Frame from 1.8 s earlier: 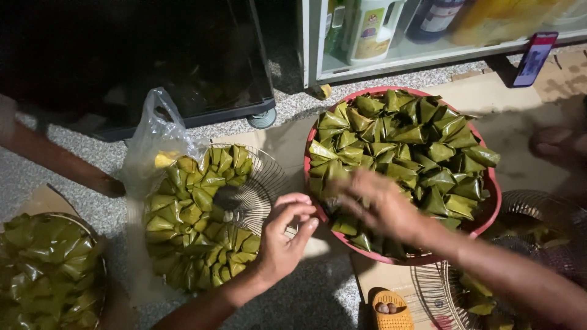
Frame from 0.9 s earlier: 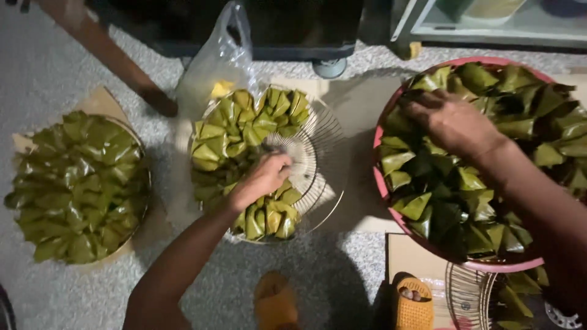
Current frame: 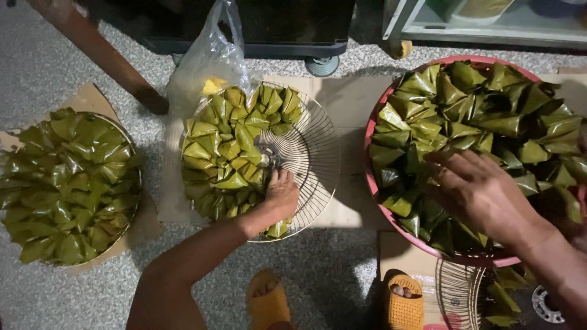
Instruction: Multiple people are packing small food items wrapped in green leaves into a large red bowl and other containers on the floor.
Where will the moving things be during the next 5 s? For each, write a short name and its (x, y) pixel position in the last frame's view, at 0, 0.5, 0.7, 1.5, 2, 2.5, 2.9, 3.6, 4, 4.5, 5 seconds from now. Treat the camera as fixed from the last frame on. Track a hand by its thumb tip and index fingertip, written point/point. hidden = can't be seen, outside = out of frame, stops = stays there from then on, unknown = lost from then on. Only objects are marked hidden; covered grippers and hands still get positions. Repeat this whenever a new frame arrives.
green leaf-wrapped packet: hidden hidden hidden (380, 212) (390, 216) (399, 218) (387, 222) (398, 217) (409, 216) (414, 208) (530, 111)
left hand: (286, 199)/(286, 197) (297, 108)/(288, 88) (291, 105)/(286, 84) (380, 238)/(387, 196) (384, 234)/(389, 207) (393, 226)/(406, 211) (390, 219)/(396, 213) (382, 226)/(403, 202) (392, 225)/(404, 206) (404, 217)/(409, 200) (390, 217)/(397, 202)
right hand: (431, 196)/(426, 167) (443, 209)/(433, 187) (457, 220)/(445, 201) (382, 232)/(388, 196) (387, 237)/(393, 209) (403, 224)/(406, 214) (397, 225)/(410, 227) (411, 231)/(407, 212) (420, 226)/(416, 202) (412, 227)/(410, 189) (509, 126)/(512, 107)

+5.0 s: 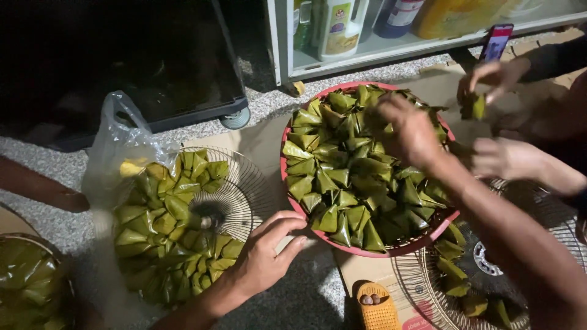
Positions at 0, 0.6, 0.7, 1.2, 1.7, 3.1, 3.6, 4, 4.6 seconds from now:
green leaf-wrapped packet: hidden hidden hidden (214, 174) (215, 166) (309, 230) (312, 251) (320, 252) (347, 135)
left hand: (305, 240)/(304, 225) (229, 215)/(229, 207) (203, 221)/(206, 213) (212, 222)/(216, 209) (218, 176)/(215, 168) (304, 246)/(302, 220) (299, 244)/(304, 236) (301, 247)/(307, 242) (289, 247)/(290, 242)
right hand: (372, 132)/(365, 119) (378, 124)/(377, 115) (375, 125)/(374, 121) (372, 122)/(376, 109) (370, 163)/(371, 143) (314, 241)/(305, 224) (325, 275)/(311, 231) (334, 244)/(315, 242) (345, 141)/(340, 127)

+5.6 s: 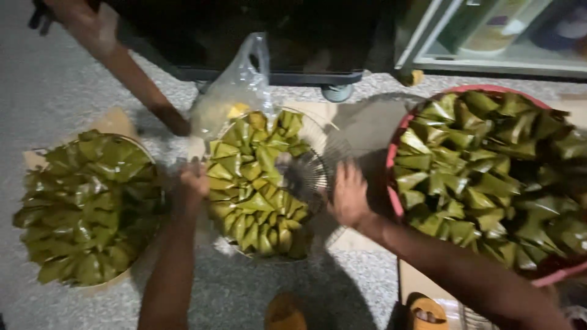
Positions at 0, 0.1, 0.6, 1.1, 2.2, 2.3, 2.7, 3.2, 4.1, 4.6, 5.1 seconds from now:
half-filled wire tray of leaf packets: (277, 182) (280, 185) (280, 188) (268, 213) outside outside outside outside outside outside hidden
left hand: (200, 172)/(198, 172) (202, 170)/(200, 173) (212, 162)/(198, 167) (201, 181)/(201, 194) outside outside outside outside outside (426, 189)/(416, 179) (227, 267)/(227, 257)
right hand: (326, 199)/(341, 163) (335, 193)/(348, 155) (356, 175)/(366, 164) (362, 195)/(365, 188) outside outside outside outside outside outside (434, 201)/(425, 188)

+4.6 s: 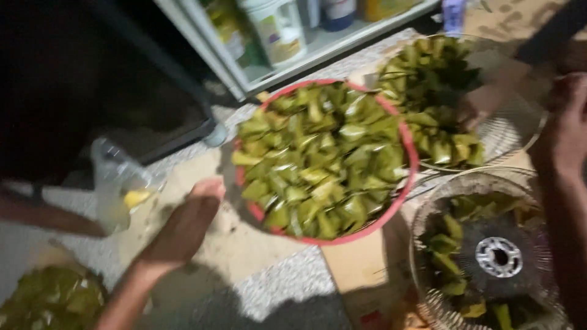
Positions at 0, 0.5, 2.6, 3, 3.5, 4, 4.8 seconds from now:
full wire tray of leaf packets: (50, 304) (50, 304) (149, 318) (223, 236) (238, 220) stops
left hand: (216, 204)/(227, 197) (153, 318)/(160, 309) outside (152, 260)/(167, 254) (192, 232)/(179, 216) (253, 225)/(258, 205) (237, 216)/(240, 194)
right hand: (536, 89)/(548, 75) (276, 204)/(270, 196) (188, 253)/(215, 250) (288, 199)/(304, 204) (322, 245)/(335, 239) (299, 306)/(299, 284) (263, 238)/(276, 207)

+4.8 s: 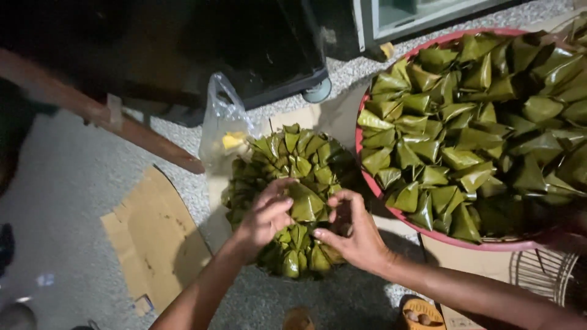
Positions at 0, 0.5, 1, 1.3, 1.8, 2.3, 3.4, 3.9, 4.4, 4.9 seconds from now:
green leaf-wrapped packet: (305, 202) (326, 217) (350, 222) (365, 238) (367, 244) (371, 249) (489, 229) (488, 215) (471, 218) (471, 218)
left hand: (291, 206)/(297, 182) (315, 218)/(318, 188) (340, 243)/(350, 217) (353, 243)/(360, 223) (354, 251)/(361, 231) (360, 229)/(367, 232) (338, 216)/(348, 215) (309, 212)/(315, 196) (341, 222)/(353, 221) (334, 217)/(345, 212)
right hand: (319, 232)/(334, 198) (334, 233)/(326, 206) (356, 250)/(357, 216) (365, 256)/(365, 225) (365, 244)/(366, 230) (376, 264)/(371, 232) (484, 234)/(495, 223) (480, 222)/(489, 213) (458, 218)/(475, 210) (403, 256)/(409, 239)

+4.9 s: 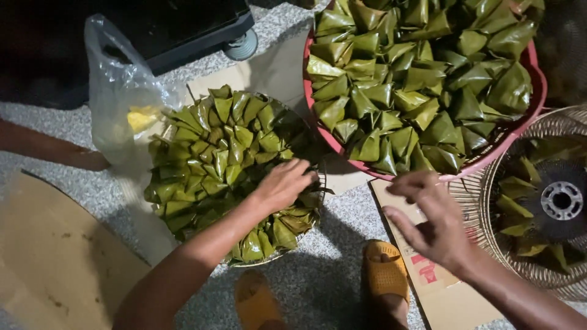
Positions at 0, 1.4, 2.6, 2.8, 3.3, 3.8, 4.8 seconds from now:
green leaf-wrapped packet: hidden (365, 221) (487, 146) (490, 148) (485, 149) stops
left hand: (297, 185)/(308, 177) (361, 201)/(369, 199) (278, 183)/(277, 173) (290, 195)/(300, 183) (298, 196)/(318, 178) (308, 197)/(328, 179) (354, 217)/(353, 203)
right hand: (385, 209)/(388, 192) (395, 233)/(379, 209) (480, 159)/(488, 140) (481, 161)/(495, 145) (414, 196)/(426, 186) (363, 227)/(375, 217) (354, 231)/(360, 204)

